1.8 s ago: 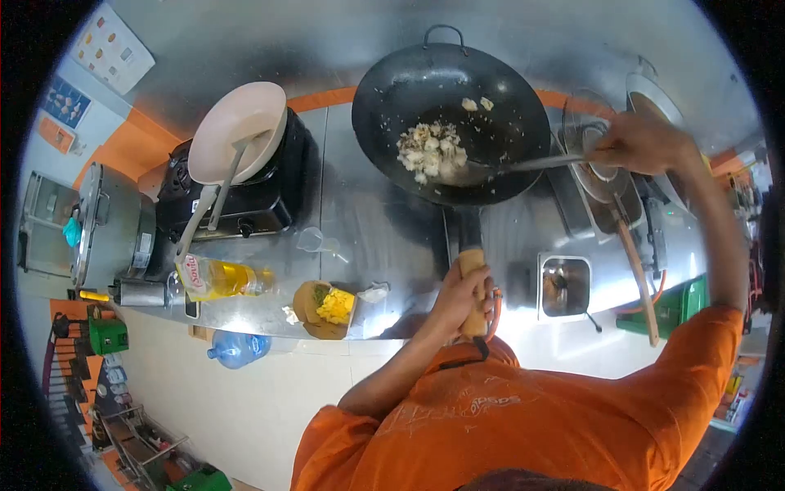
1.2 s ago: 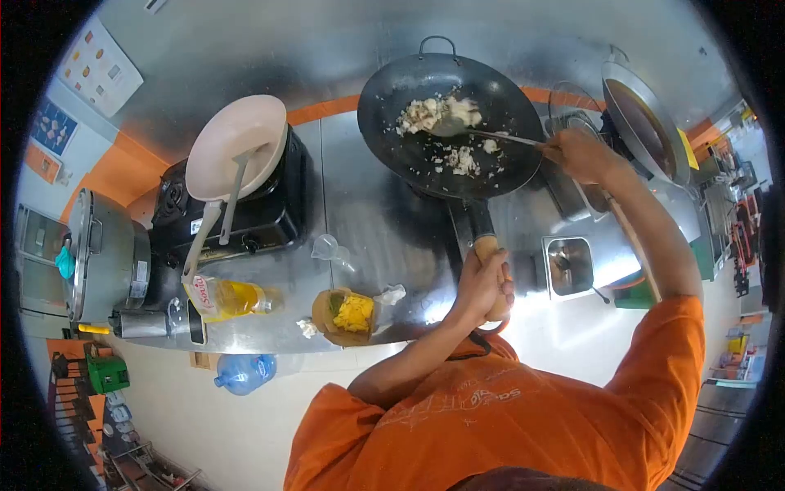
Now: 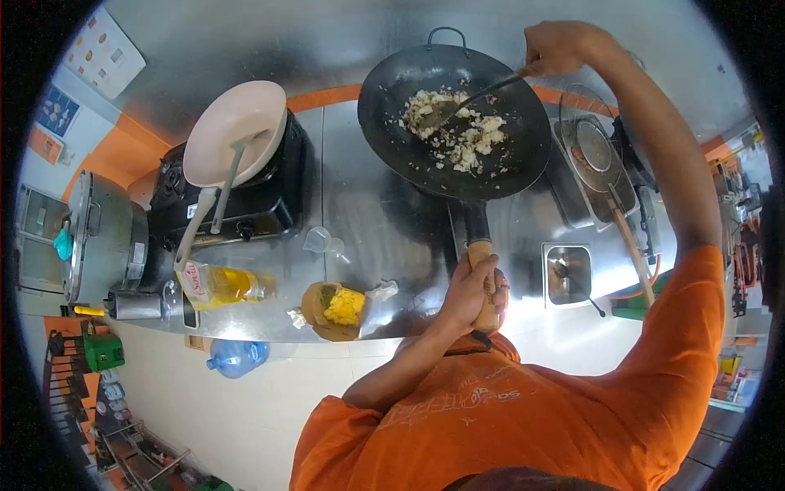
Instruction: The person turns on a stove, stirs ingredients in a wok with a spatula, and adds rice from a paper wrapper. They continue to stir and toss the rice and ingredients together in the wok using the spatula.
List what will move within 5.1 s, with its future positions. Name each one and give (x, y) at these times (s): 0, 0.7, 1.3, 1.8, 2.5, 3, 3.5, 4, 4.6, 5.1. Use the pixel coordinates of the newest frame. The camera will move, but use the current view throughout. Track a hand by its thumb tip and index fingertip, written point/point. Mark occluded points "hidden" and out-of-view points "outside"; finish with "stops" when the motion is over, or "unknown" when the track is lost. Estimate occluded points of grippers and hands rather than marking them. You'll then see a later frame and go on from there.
black wok with wooden handle: (454, 124) (455, 123) (456, 122) (455, 122) (455, 123) (458, 106) (457, 116) (458, 124) stops
long metal wok spatula: (478, 96) (541, 106) (543, 90) (500, 62) (503, 94) (577, 99) (566, 138) (505, 134) (527, 142) (514, 145)
left hand: (498, 260)/(496, 261) (495, 255)/(492, 259) (494, 257)/(491, 259) (492, 256)/(489, 258) (499, 255)/(497, 258) (528, 276)/(525, 280) (526, 269)/(515, 268) (525, 268)/(516, 266) (525, 265)/(517, 265) (476, 272)/(493, 282)
right hand: (531, 68)/(546, 57) (590, 90)/(616, 94) (602, 78)/(614, 76) (543, 39)/(543, 34) (566, 63)/(566, 55) (641, 104)/(649, 97) (642, 140)/(631, 134) (574, 163)/(562, 157) (579, 165)/(568, 161) (572, 167)/(558, 163)

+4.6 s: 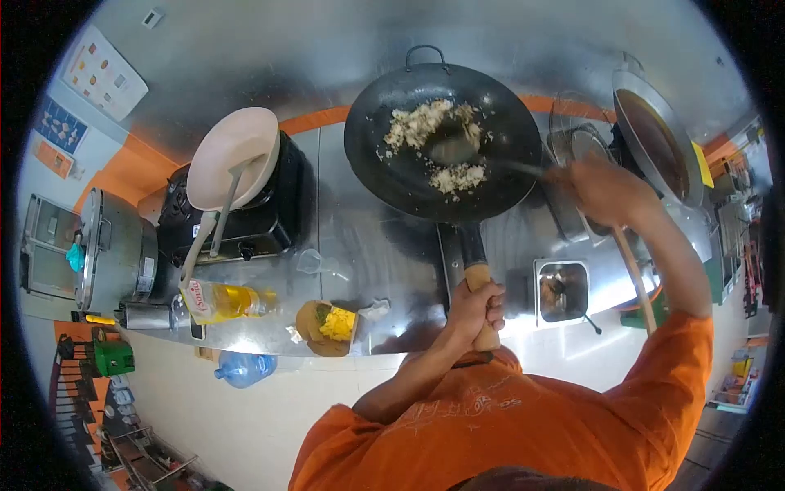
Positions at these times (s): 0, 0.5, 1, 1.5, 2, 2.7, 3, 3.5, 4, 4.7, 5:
long metal wok spatula: (500, 162) (487, 167) (478, 193) (460, 203) (449, 187) (441, 174) (460, 168) (490, 157) (477, 154) (503, 167) (512, 167)
left hand: (502, 288)/(494, 288) (453, 295)/(472, 304) (476, 336)/(477, 333) (474, 332)/(474, 340) (469, 332)/(471, 341) (466, 332)/(470, 342) (463, 344)/(454, 348) (498, 286)/(493, 288) (495, 287)/(492, 289) (493, 290)/(489, 295) (490, 291)/(486, 295)
right hand: (555, 184)/(546, 179) (547, 186)/(534, 183) (545, 202)/(539, 192) (509, 212)/(509, 197) (507, 213)/(504, 199) (519, 210)/(515, 200) (533, 199)/(523, 187) (551, 182)/(543, 175) (537, 193)/(524, 181) (552, 221)/(551, 216) (554, 222)/(556, 223)

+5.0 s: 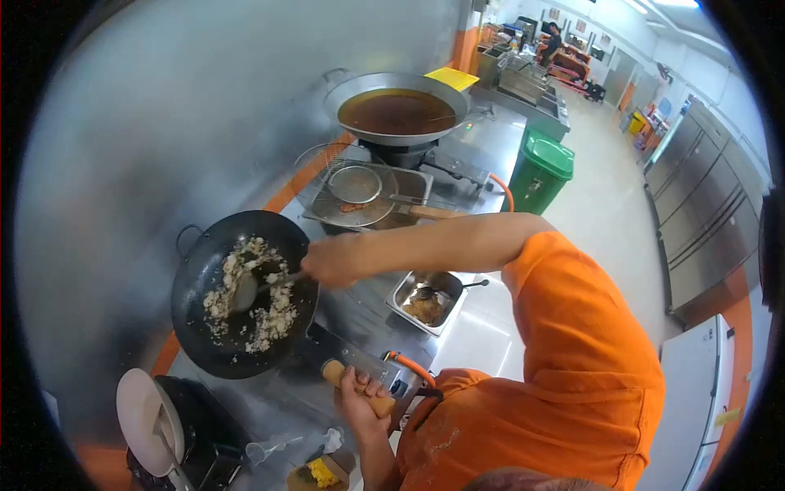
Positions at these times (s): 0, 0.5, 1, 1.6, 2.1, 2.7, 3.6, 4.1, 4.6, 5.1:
long metal wok spatula: (275, 282) (273, 303) (239, 251) (241, 221) (272, 285) (265, 311) (255, 285) (262, 220) (209, 237) (249, 233)
left hand: (351, 369)/(353, 373) (377, 393)/(397, 398) (410, 381)/(416, 390) (409, 390)/(402, 392) (358, 366)/(362, 363) (359, 364)/(362, 364) (358, 367)/(362, 367) (353, 374)/(355, 373) stops
right hand: (337, 283)/(342, 280) (324, 276)/(310, 276) (268, 183)/(257, 189) (247, 161)/(247, 155) (297, 241)/(316, 227) (293, 273)/(315, 258) (291, 259)/(309, 244) (276, 189)/(293, 167) (216, 185)/(219, 175) (252, 167)/(253, 154)

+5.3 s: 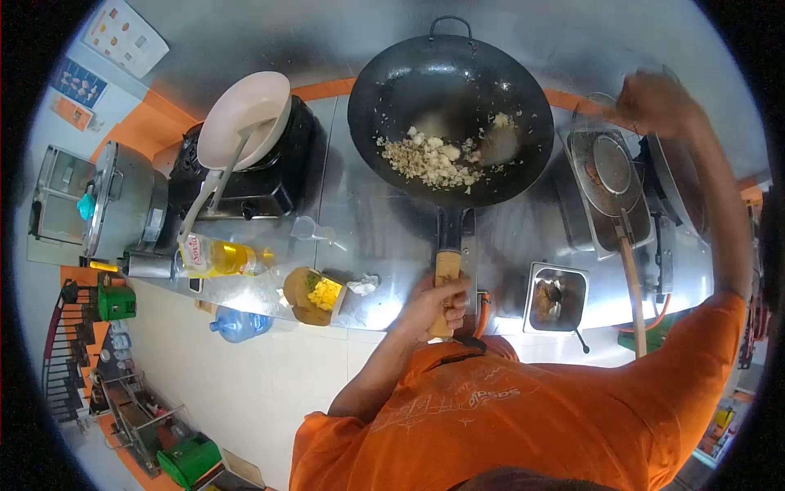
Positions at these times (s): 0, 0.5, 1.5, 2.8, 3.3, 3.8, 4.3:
black wok with wooden handle: (450, 123) (446, 104) (450, 114) (450, 126) stops
long metal wok spatula: (554, 129) (533, 129) (554, 112) (489, 162) (503, 128) (454, 75) (471, 85)
left hand: (465, 284)/(463, 284) (432, 309)/(430, 318) (461, 382)/(473, 372) (483, 297)/(480, 293) (477, 296)/(476, 296) stops
right hand: (606, 117)/(622, 118) (628, 184)/(639, 183) (642, 196)/(663, 192) (558, 179)/(579, 189) (571, 123)/(588, 124) (509, 39)/(540, 20) (517, 51)/(543, 36)

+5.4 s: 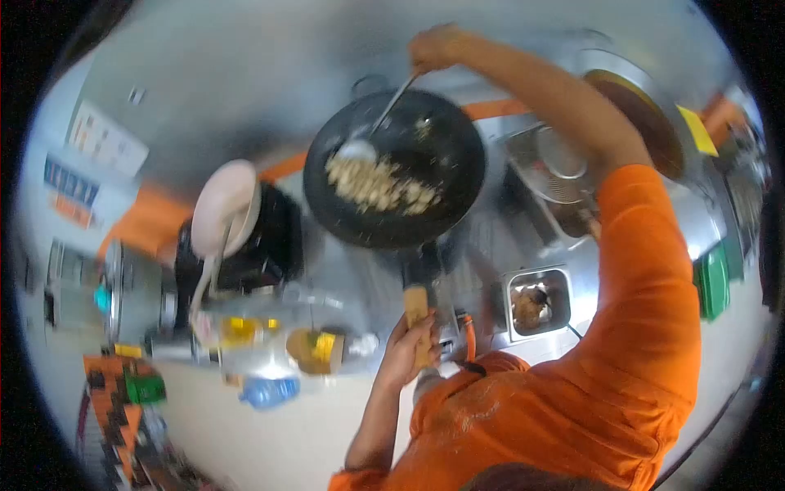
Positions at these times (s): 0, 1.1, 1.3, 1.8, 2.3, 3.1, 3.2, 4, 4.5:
black wok with wooden handle: (394, 169) (371, 197) (366, 198) (323, 190) (377, 270) (417, 244) (415, 241) (414, 220) (411, 224)
long metal wok spatula: (383, 114) (457, 239) (445, 224) (442, 232) (496, 308) (511, 308) (510, 306) (492, 278) (485, 282)
left hand: (429, 323)/(435, 314) (420, 336)/(425, 336) (419, 339)/(424, 338) (380, 311)/(361, 315) (413, 351)/(396, 366) (416, 346)/(403, 353) (413, 345)/(401, 351) (404, 321)/(387, 333) (394, 333)/(379, 346)
right hand: (418, 68)/(426, 57) (508, 299)/(519, 288) (487, 319)/(497, 296) (464, 335)/(474, 312) (508, 368)/(510, 346) (511, 374)/(517, 347) (509, 376)/(515, 347) (485, 354)/(493, 327) (494, 359)/(504, 332)

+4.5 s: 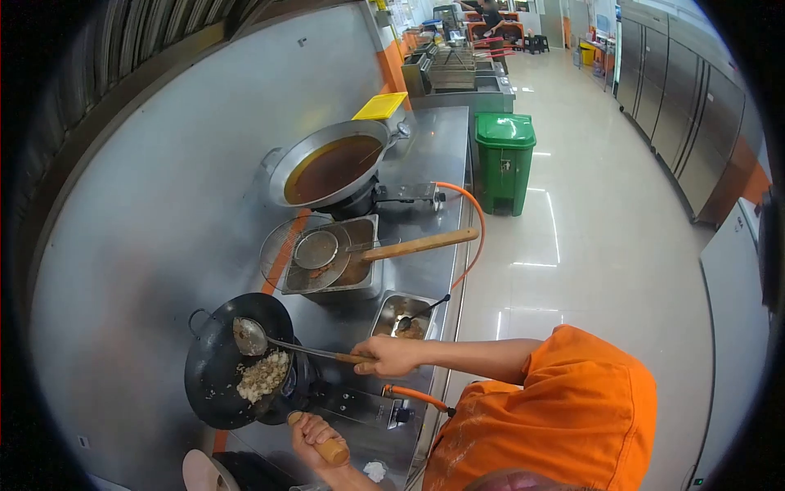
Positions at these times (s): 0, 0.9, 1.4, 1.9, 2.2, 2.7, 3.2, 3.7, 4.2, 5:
black wok with wooden handle: (239, 361) (240, 372) (231, 385) (233, 382) (234, 382) (233, 385) (232, 390) (231, 390) (231, 381) (232, 388)
long metal wok spatula: (300, 350) (297, 352) (253, 357) (252, 371) (242, 369) (243, 374) (245, 374) (247, 376) (244, 368) (260, 370)
left hand: (300, 416)/(301, 429) (318, 412)/(321, 414) (314, 413)/(316, 411) (314, 413)/(318, 411) (317, 417)/(323, 414) (324, 428)/(330, 421) (328, 433)/(331, 426) (327, 434)/(333, 428) (327, 437)/(333, 431) (317, 425)/(320, 423)
right hand: (357, 370)/(354, 356) (349, 355)/(332, 344) (249, 322)/(258, 316) (264, 341)/(263, 342) (261, 344)/(263, 344) (264, 352)/(269, 349) (270, 352)/(270, 351) (268, 359)/(277, 354) (281, 359)/(282, 352) (272, 351)/(275, 348)

